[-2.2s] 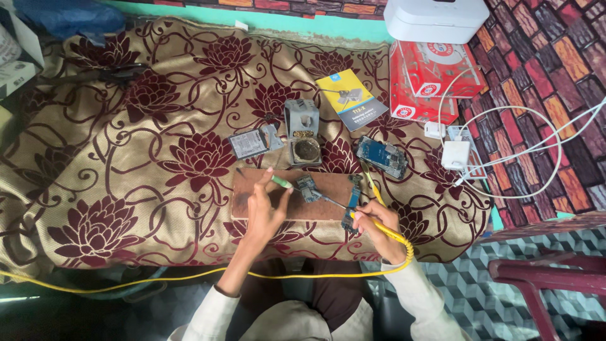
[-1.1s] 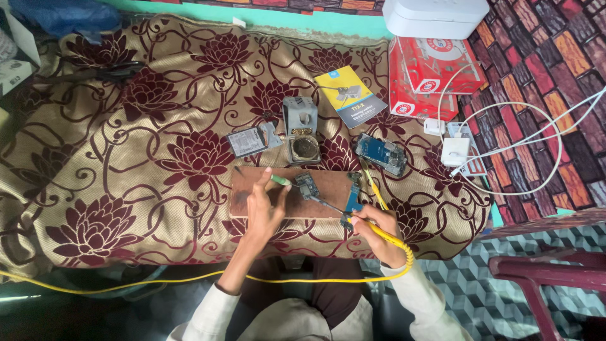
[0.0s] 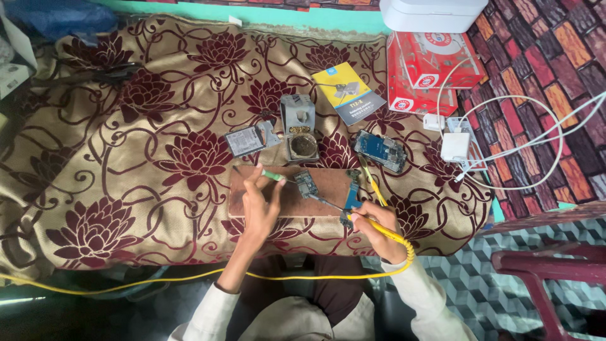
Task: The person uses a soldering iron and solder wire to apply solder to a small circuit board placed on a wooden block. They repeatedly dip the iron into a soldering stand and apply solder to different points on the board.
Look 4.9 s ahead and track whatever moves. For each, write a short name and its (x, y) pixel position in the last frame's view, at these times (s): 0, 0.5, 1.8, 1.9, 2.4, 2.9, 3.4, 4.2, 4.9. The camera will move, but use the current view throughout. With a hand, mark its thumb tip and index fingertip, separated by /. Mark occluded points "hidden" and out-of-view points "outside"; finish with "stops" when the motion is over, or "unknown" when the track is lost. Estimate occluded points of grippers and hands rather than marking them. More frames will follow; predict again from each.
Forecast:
yellow soldering iron: (359, 219) (358, 220) (359, 221) (360, 221) (361, 222) (361, 221) (356, 225) (334, 252) (349, 237)
small green-handled tool: (276, 177) (274, 157) (298, 164) stops
left hand: (281, 182)/(259, 173) (274, 171)/(273, 139) (289, 190)/(297, 178) (290, 192)/(296, 179) (290, 193)/(307, 176) (297, 192)/(308, 178) (296, 192)/(306, 178) (295, 194)/(303, 183) (295, 195)/(303, 181)
right hand: (355, 219)/(358, 224) (353, 219)/(356, 224) (354, 220)/(356, 223) (355, 220)/(358, 224) (357, 221)/(358, 227) (360, 222)/(360, 223) (353, 227)/(357, 226) (333, 254)/(340, 255) (342, 237)/(344, 239)

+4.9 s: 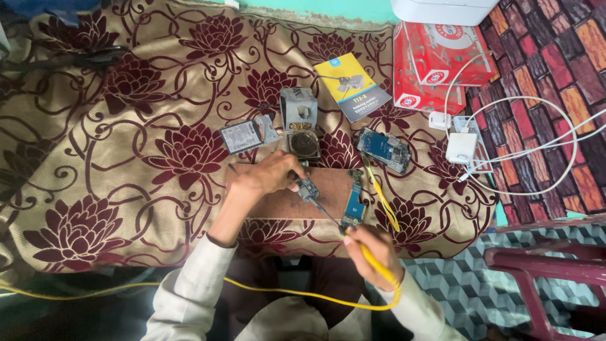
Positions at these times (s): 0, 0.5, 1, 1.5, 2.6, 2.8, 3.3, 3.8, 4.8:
yellow soldering iron: (353, 239) (356, 214) (340, 246) (338, 245) (357, 236) stops
left hand: (296, 192)/(305, 178) (296, 192)/(306, 176) (294, 189)/(304, 178) (299, 189)/(307, 175) (294, 200)/(296, 176) (296, 198)/(301, 172) (298, 199)/(306, 163) stops
right hand: (346, 239)/(347, 241) (354, 211)/(356, 220) (335, 245)/(339, 247) (335, 248)/(337, 244) (357, 235)/(357, 235) (356, 235)/(356, 236) (356, 236)/(356, 232) (358, 234)/(359, 235) (354, 237)/(355, 234)

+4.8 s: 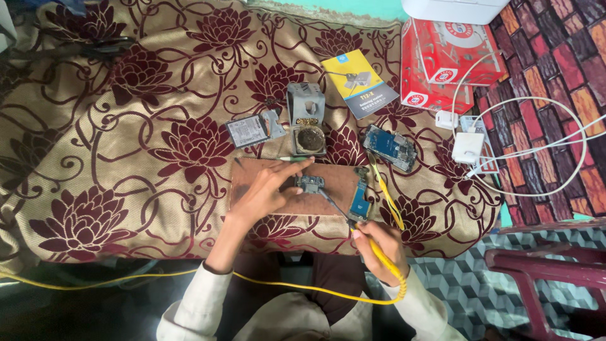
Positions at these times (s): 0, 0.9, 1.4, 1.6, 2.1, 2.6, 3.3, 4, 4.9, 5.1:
yellow soldering iron: (361, 234) (359, 234) (359, 233) (358, 233) (359, 232) (364, 172) (336, 135) (352, 159) (345, 139) (345, 140)
left hand: (300, 193)/(313, 157) (299, 195)/(312, 158) (300, 194)/(312, 157) (300, 194)/(313, 159) (297, 195)/(314, 156) (297, 193)/(308, 145) (297, 195)/(311, 147) (297, 195)/(309, 149) (301, 191)/(299, 172) (300, 192)/(297, 173)
right hand: (357, 233)/(359, 230) (355, 235)/(356, 231) (353, 237)/(356, 234) (354, 236)/(356, 233) (354, 235)/(356, 232) (365, 172)/(364, 177) (331, 130)/(339, 138) (352, 157)/(354, 165) (344, 134)/(349, 142) (341, 137)/(346, 143)

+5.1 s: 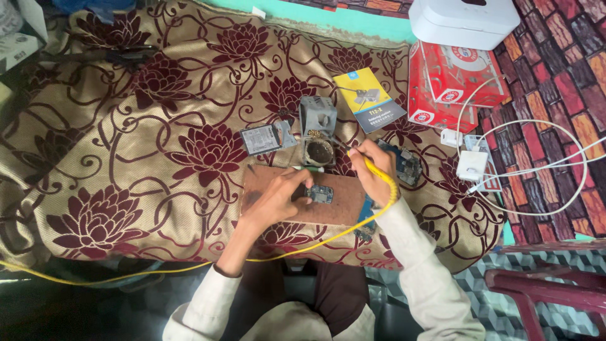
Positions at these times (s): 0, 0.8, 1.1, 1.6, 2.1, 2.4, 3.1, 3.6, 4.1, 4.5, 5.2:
yellow soldering iron: (355, 154) (350, 176) (347, 178) (339, 184) (346, 180) (345, 181) (350, 165) (370, 194) (363, 248) (351, 251) (342, 257)
right hand: (352, 151)/(355, 157) (347, 174)/(351, 175) (343, 177)/(348, 178) (334, 186)/(338, 185) (341, 179)/(345, 180) (342, 179)/(345, 183) (346, 161)/(350, 163) (372, 195)/(370, 193) (364, 251)/(367, 247) (349, 258)/(356, 254) (340, 262)/(344, 253)

